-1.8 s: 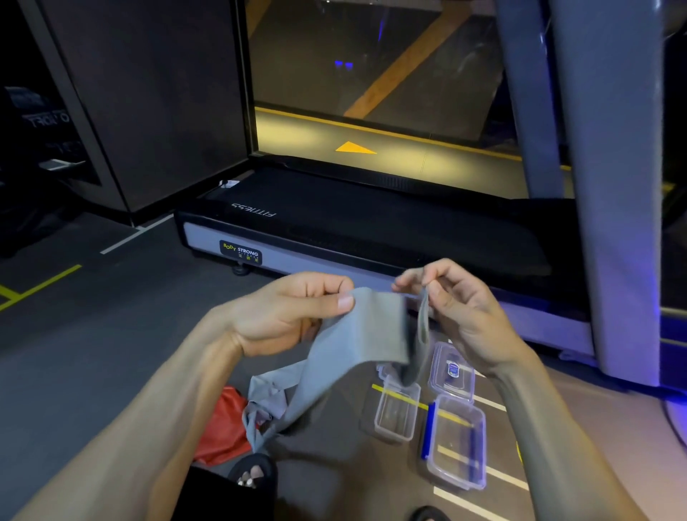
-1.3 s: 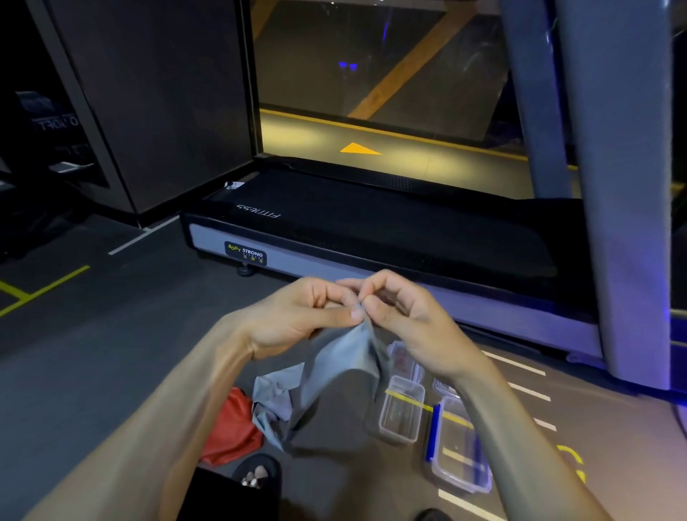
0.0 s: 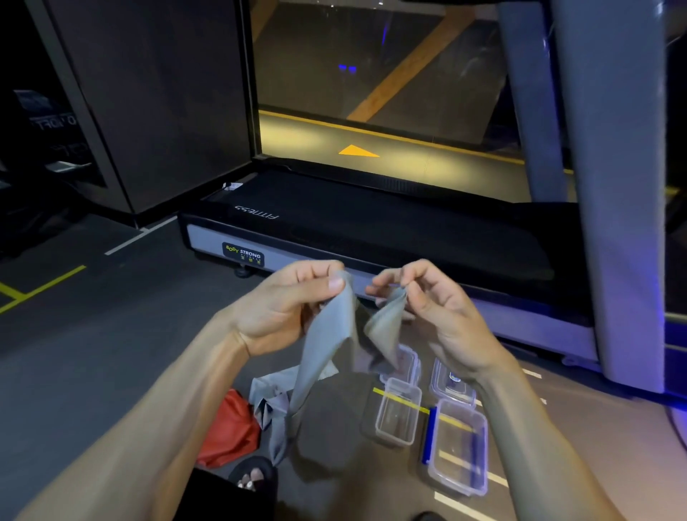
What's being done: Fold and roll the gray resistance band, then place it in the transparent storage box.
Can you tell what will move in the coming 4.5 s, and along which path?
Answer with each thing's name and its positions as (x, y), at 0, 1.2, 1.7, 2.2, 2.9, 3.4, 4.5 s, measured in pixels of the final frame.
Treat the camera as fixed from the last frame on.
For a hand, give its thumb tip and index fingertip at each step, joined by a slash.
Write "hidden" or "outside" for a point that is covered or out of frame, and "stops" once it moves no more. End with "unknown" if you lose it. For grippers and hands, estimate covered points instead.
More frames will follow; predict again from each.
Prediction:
gray resistance band: (333, 324) (410, 271) (426, 286) (422, 298) (425, 297) (387, 311) (354, 328)
left hand: (353, 291)/(331, 300) (334, 267)/(328, 277) (355, 297)/(335, 311) (345, 320)/(342, 318) (347, 320)/(340, 314) (324, 318)/(301, 316) (318, 312)/(304, 315)
right hand: (402, 283)/(400, 290) (454, 246)/(457, 251) (476, 245)/(475, 255) (490, 247)/(483, 254) (494, 249)/(486, 255) (463, 262)/(458, 270) (420, 310)/(420, 314)

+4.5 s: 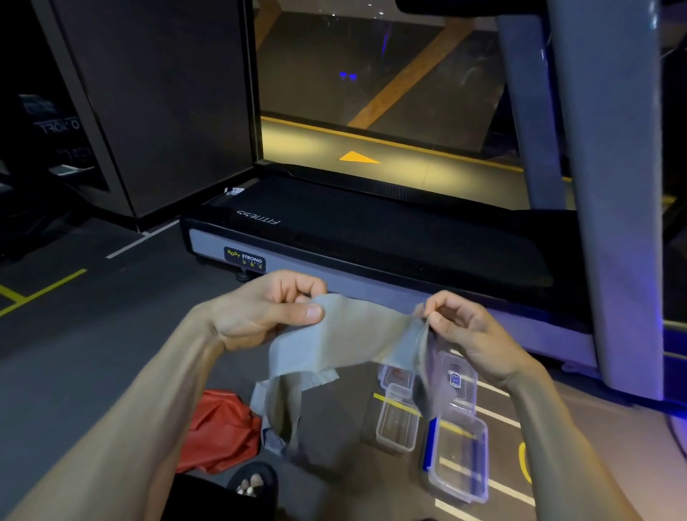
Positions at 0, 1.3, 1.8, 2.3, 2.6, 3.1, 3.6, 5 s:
gray resistance band: (360, 333) (403, 343) (424, 314) (423, 309) (362, 327) (386, 324) (347, 327) (361, 343)
left hand: (326, 317)/(312, 320) (352, 355)/(338, 362) (357, 333)/(352, 329) (350, 327)/(336, 326) (325, 314)/(303, 309) (321, 320)/(298, 321) (322, 299)/(305, 299) (343, 356)/(347, 356)
right hand: (423, 316)/(423, 320) (433, 262)/(434, 266) unknown

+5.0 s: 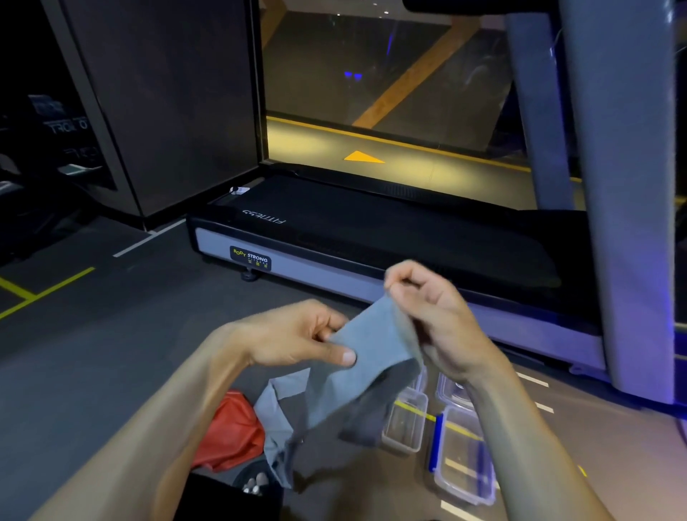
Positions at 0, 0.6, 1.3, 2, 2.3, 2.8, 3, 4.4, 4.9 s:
gray resistance band: (370, 344) (416, 318) (410, 322) (409, 320) (406, 323) (401, 326) (391, 327) (330, 350) (330, 373)
left hand: (352, 356)/(356, 356) (367, 348)/(358, 345) (367, 342)/(356, 342) (364, 325)/(356, 335) (358, 325)/(353, 338) (355, 323)/(348, 336) (350, 317)/(339, 330) (337, 313)/(321, 324) (357, 319)/(353, 333)
right hand: (388, 290)/(390, 291) (462, 262)/(460, 267) (465, 265)/(464, 269) (465, 264)/(460, 268) (462, 267)/(461, 270) (459, 279)/(456, 280) (444, 288)/(446, 289) (395, 307)/(396, 313) (349, 305)/(348, 309)

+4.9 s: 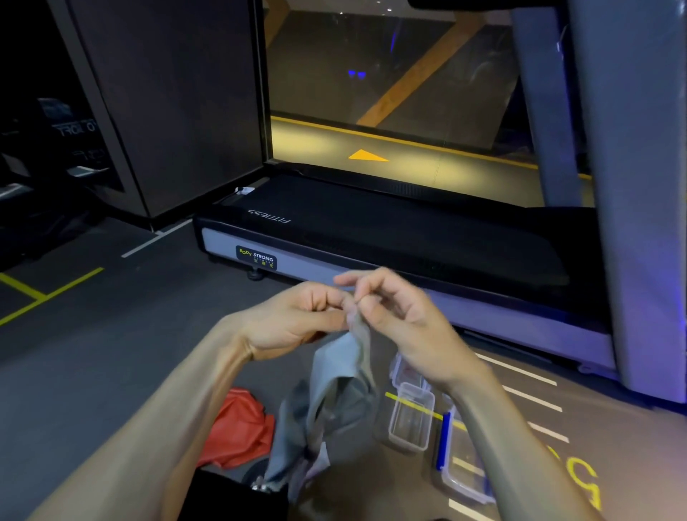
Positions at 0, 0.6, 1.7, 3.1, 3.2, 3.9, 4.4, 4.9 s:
gray resistance band: (339, 371) (399, 324) (455, 296) (480, 81) (470, 132) (450, 277) (444, 293) (370, 328)
left hand: (366, 316)/(362, 331) (365, 350)/(372, 349) (367, 312)/(368, 309) (325, 161)/(315, 174) (314, 198)/(323, 210) (350, 315)/(334, 314) (340, 325)/(327, 334) (307, 305)/(335, 293)
right hand: (358, 303)/(356, 307) (426, 261)/(425, 264) (504, 247)/(508, 265) outside outside/(617, 29) unknown

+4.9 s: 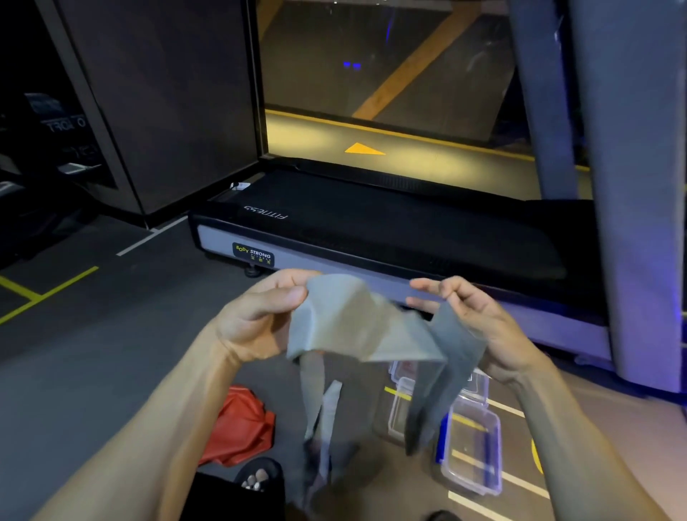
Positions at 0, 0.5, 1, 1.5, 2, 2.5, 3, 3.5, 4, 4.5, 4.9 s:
gray resistance band: (370, 328) (350, 370) (346, 385) (413, 330) (428, 327) (402, 325) (407, 321) (400, 313) (397, 317) (396, 317) (386, 316)
left hand: (306, 307)/(334, 292) (361, 330)/(352, 336) (361, 342)/(346, 354) (370, 354)/(352, 361) (378, 346)/(366, 343) (349, 323)/(329, 328) (347, 308)/(339, 313) (347, 298)/(339, 300) (342, 306)/(332, 311) (337, 300)/(333, 300) (335, 303)/(328, 307)
right hand: (442, 295)/(443, 301) (377, 283)/(377, 285) (356, 319)/(353, 324) (449, 251)/(446, 252) (480, 252)/(479, 257) (449, 293)/(449, 293) (448, 290)/(449, 292) (431, 302)/(435, 304) (441, 304)/(438, 305) (427, 301)/(429, 304) (432, 307)/(431, 311)

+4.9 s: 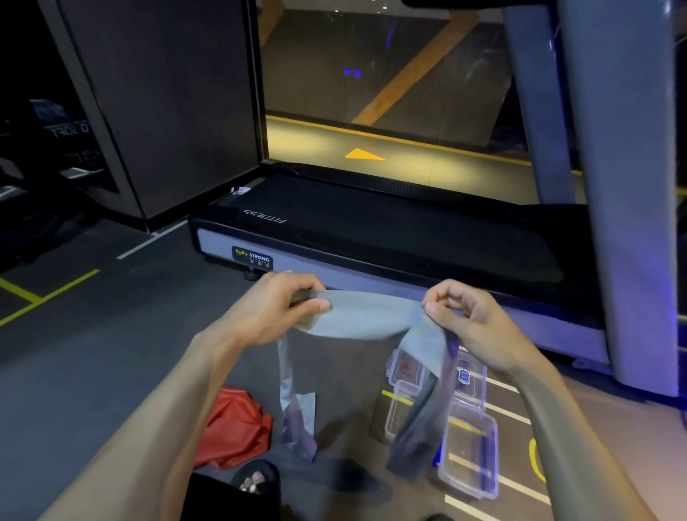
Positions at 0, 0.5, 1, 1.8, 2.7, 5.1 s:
gray resistance band: (378, 316) (389, 317) (362, 315) (332, 384) (412, 323) (449, 303)
left hand: (328, 303)/(321, 306) (328, 310)/(319, 315) (328, 321)/(319, 329) (351, 346)/(345, 345) (370, 350)/(358, 337) (362, 317)/(352, 326)
right hand: (423, 306)/(422, 311) (431, 293)/(429, 292) (423, 323)/(422, 329) (355, 327)/(352, 331) (437, 264)/(435, 267) (489, 252)/(495, 258)

